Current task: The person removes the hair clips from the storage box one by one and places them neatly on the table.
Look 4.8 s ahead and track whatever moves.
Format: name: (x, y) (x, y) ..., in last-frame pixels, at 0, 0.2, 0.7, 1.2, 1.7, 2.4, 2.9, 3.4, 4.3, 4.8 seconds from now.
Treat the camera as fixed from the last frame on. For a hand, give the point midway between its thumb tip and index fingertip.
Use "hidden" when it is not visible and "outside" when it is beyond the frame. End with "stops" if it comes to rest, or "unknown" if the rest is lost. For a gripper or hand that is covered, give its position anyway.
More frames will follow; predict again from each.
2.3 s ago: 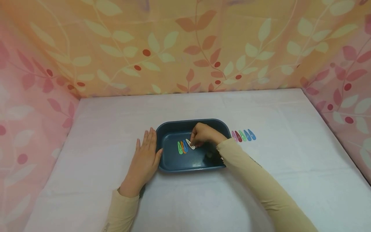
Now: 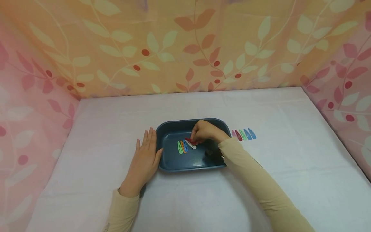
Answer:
red hair clip: (191, 140) (192, 140) (195, 138) (201, 137) (209, 134) (219, 131) (226, 130) (231, 128) (245, 124) (251, 125)
right hand: (191, 141) (192, 140) (196, 138) (202, 137) (210, 135) (220, 133) (227, 131) (232, 129) (246, 126) (252, 127)

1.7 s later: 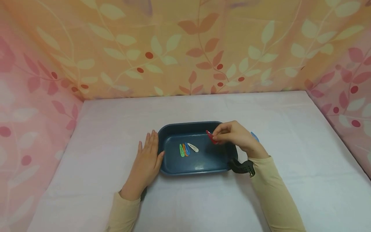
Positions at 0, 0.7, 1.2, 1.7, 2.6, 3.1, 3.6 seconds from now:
red hair clip: (212, 137) (222, 135) (228, 133) (234, 131) (248, 128) (254, 129) hidden
right hand: (212, 139) (222, 136) (230, 135) (235, 133) (249, 130) (255, 131) unknown

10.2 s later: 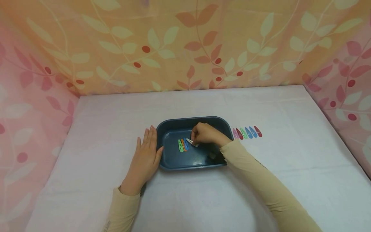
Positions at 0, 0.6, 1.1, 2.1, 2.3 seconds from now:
white hair clip: (192, 142) (191, 140) (193, 136) (199, 134) hidden
right hand: (192, 144) (192, 140) (193, 137) (199, 135) unknown

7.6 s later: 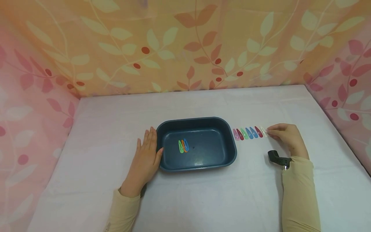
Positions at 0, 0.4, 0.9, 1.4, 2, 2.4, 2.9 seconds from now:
right hand: (268, 131) (269, 129) (263, 125) (255, 124) (241, 127) (229, 128) (213, 131)

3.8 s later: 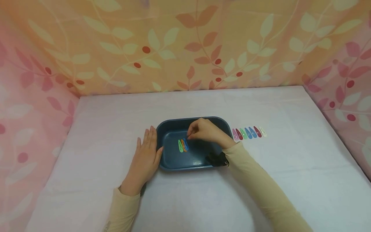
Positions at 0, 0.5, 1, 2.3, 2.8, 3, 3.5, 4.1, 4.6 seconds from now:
blue hair clip: (186, 144) (187, 147) (186, 145) (187, 139) (189, 137) (190, 137) (195, 134) (211, 131) (227, 127)
right hand: (188, 138) (185, 144) (186, 145) (186, 141) (187, 139) (188, 139) (194, 135) (210, 132) (227, 129)

